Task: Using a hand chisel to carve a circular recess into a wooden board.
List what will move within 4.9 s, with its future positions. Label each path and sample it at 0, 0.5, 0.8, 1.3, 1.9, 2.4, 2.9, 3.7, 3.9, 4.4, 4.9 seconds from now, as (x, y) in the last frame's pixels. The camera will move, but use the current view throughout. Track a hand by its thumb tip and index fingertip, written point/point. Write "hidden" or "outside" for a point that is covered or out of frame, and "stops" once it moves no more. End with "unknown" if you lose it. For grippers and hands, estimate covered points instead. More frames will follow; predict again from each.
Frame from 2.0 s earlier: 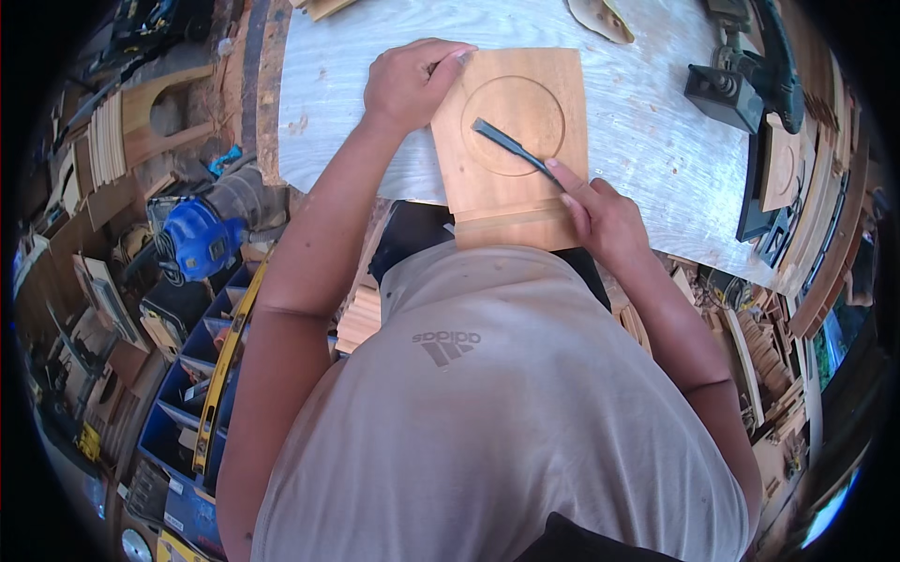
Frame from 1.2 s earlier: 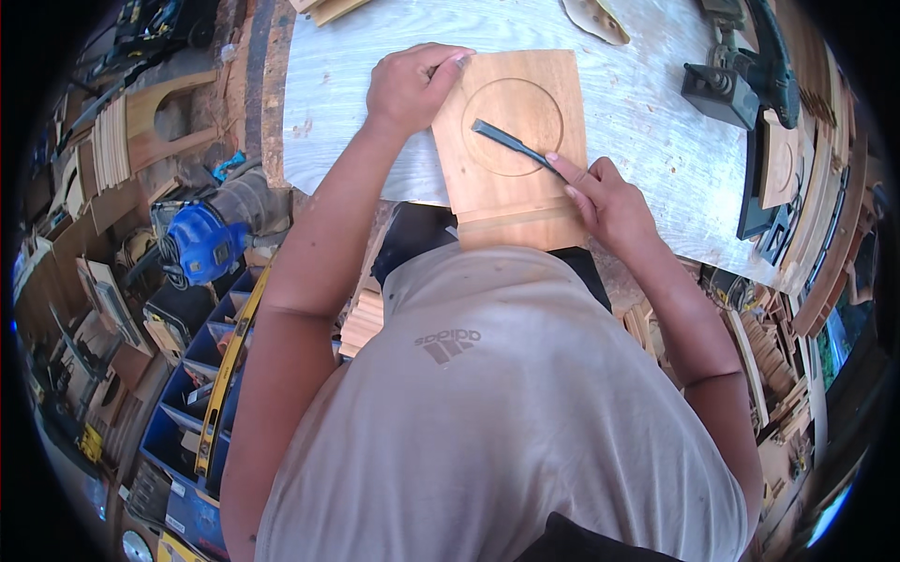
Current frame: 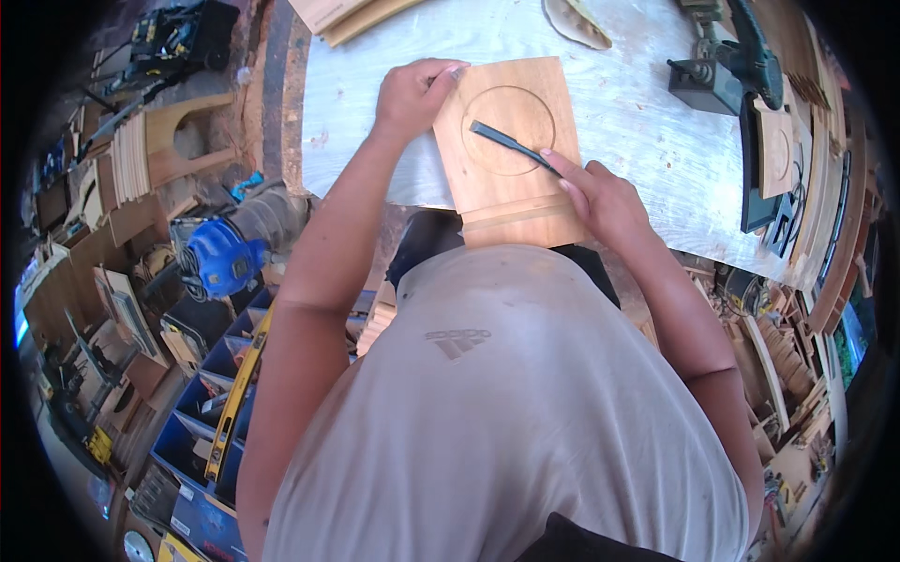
wooden board with circular recess: (510, 152) (501, 125) (499, 127) (503, 141) stops
steel hand chisel: (527, 152) (534, 171) (520, 176) (512, 186) (510, 192) (506, 189) (501, 183) (501, 187) (496, 179) (487, 171) (493, 190)
left hand: (456, 70)/(465, 65) (386, 105)/(387, 95) (418, 65)/(418, 43) (444, 68)/(445, 45) (442, 67)/(447, 46) (443, 70)/(447, 47) (441, 68)/(447, 45) (438, 70)/(443, 48) (438, 70)/(443, 47) (438, 71)/(443, 48) (425, 78)/(433, 42)
right hand: (565, 180)/(548, 148) (569, 207)/(556, 171) (560, 214)/(542, 182) (549, 229)/(533, 196) (545, 236)/(530, 204) (539, 236)/(525, 201) (532, 232)/(519, 198) (531, 234)/(520, 197) (525, 227)/(514, 191) (518, 217)/(505, 182) (517, 243)/(513, 204)

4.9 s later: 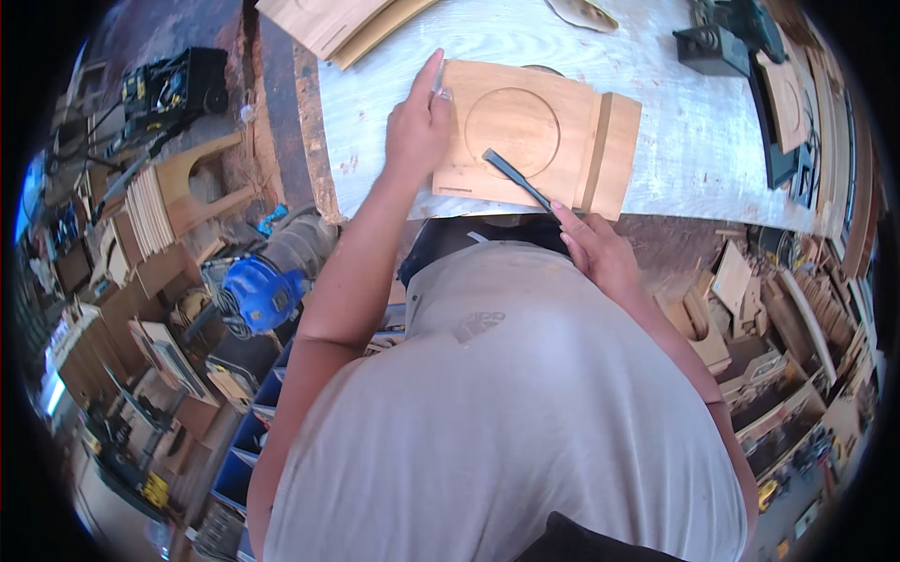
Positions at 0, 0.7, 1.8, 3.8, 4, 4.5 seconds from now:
steel hand chisel: (532, 188) (524, 194) (521, 190) (516, 203) stops
left hand: (443, 87)/(442, 50) (460, 77)/(468, 57) (457, 71)/(466, 53) (487, 71)/(494, 65) (486, 70)/(495, 67) (488, 75)/(498, 73)
right hand: (563, 238)/(553, 200) (548, 245)/(543, 207) (543, 241)/(538, 205) (529, 251)/(530, 214) stops

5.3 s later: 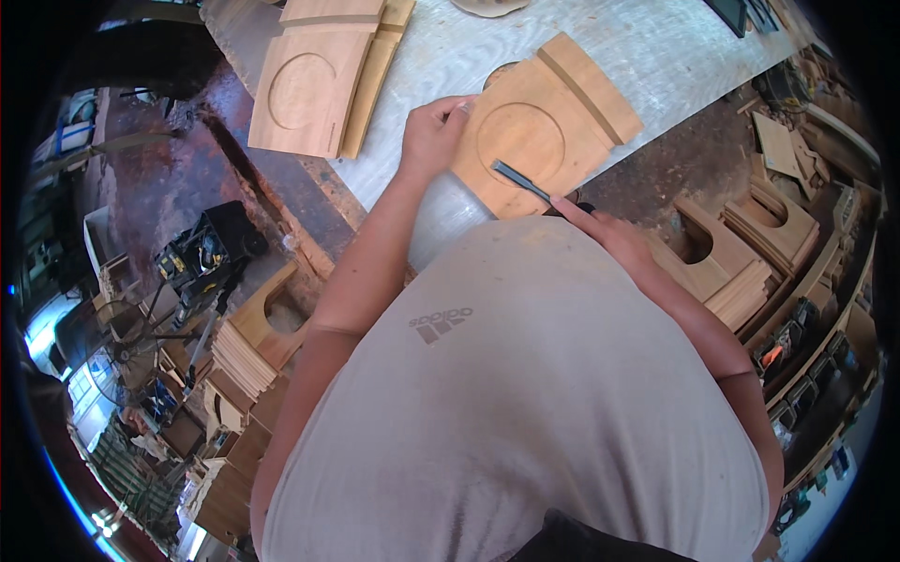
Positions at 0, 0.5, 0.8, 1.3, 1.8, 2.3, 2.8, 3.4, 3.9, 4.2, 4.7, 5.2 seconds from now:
steel hand chisel: (543, 194) (542, 192) (530, 183) (538, 190) (531, 180) (540, 190) (537, 188) (538, 187) (550, 192) (542, 188) stops
left hand: (467, 102)/(475, 97) (466, 101)/(473, 98) (465, 103)/(474, 97) (461, 100)/(470, 94) (459, 103)/(463, 97) (460, 104)/(466, 100) (457, 106)/(462, 101) (456, 109)/(459, 105) (462, 118)/(469, 111) stops
right hand: (576, 242)/(557, 194) (573, 240)/(554, 192) (559, 232)/(544, 185) (565, 233)/(551, 191) (562, 223)/(545, 184) (570, 241)/(554, 195) (561, 234)/(551, 189) (563, 227)/(550, 190) (582, 239)/(563, 198) (572, 235)/(554, 192) (572, 239)/(559, 194) (566, 229)/(556, 188)

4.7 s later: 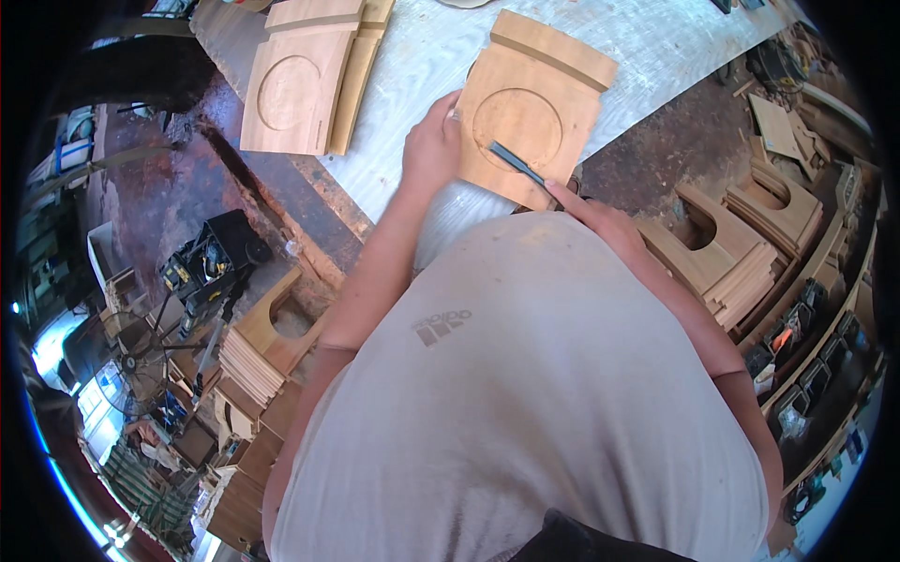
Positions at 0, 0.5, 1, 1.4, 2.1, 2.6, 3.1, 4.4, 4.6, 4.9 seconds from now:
steel hand chisel: (539, 178) (534, 173) (544, 179) (537, 173) (535, 170) (528, 160) (530, 159) (540, 172) (535, 169) (543, 166)
left hand: (451, 108)/(457, 90) (452, 110)/(456, 92) (453, 110)/(457, 92) (453, 109)/(458, 93) (452, 110)/(457, 94) (455, 114)/(458, 98) (453, 113)/(456, 94) (451, 79)/(450, 68) stops
right hand: (568, 224)/(552, 179) (561, 214)/(548, 173) (573, 221)/(557, 183) (568, 213)/(552, 175) (564, 211)/(548, 170) (557, 199)/(544, 162) (558, 195)/(546, 162) (568, 211)/(553, 178) (561, 205)/(546, 168) (571, 202)/(554, 170)

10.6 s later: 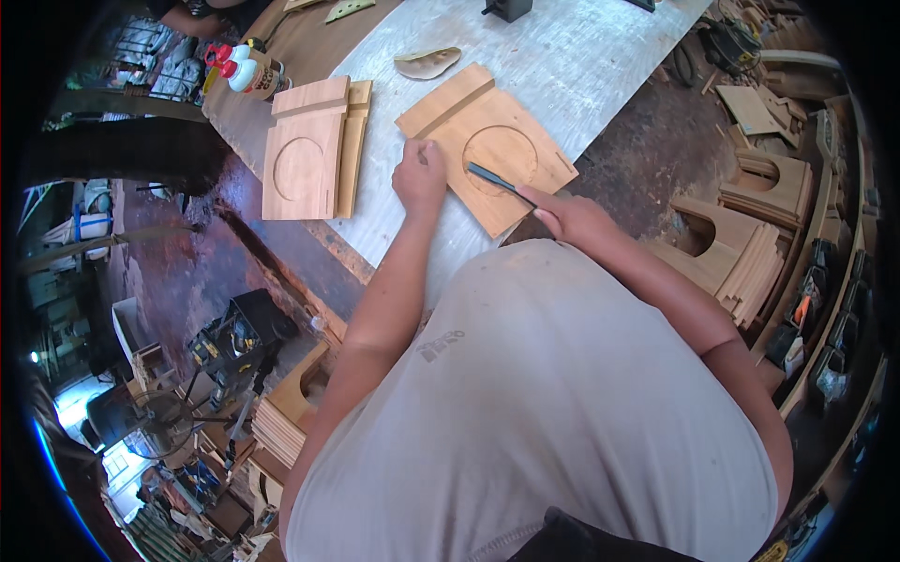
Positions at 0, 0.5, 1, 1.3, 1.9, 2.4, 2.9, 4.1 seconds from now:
wooden board with circular recess: (488, 149) (488, 148) (520, 102) (452, 108) (469, 179) (476, 183) (480, 182) (475, 173)
steel hand chisel: (513, 188) (560, 181) (658, 136) (632, 128) (534, 215) (525, 221) (525, 222) (507, 208)
left hand: (432, 141)/(429, 146) (449, 97)/(418, 79) (443, 94)/(433, 81) (399, 132)/(372, 115) (421, 162)/(397, 157) (422, 167)/(386, 143) (424, 172)/(387, 147) (425, 170)/(391, 147)
right hand: (542, 212)/(524, 186) (594, 210)/(575, 182) (659, 160)/(656, 140) (639, 154)/(632, 132) (567, 231)/(553, 211) (563, 246)/(536, 217) (562, 252)/(533, 223) (539, 223)/(522, 204)

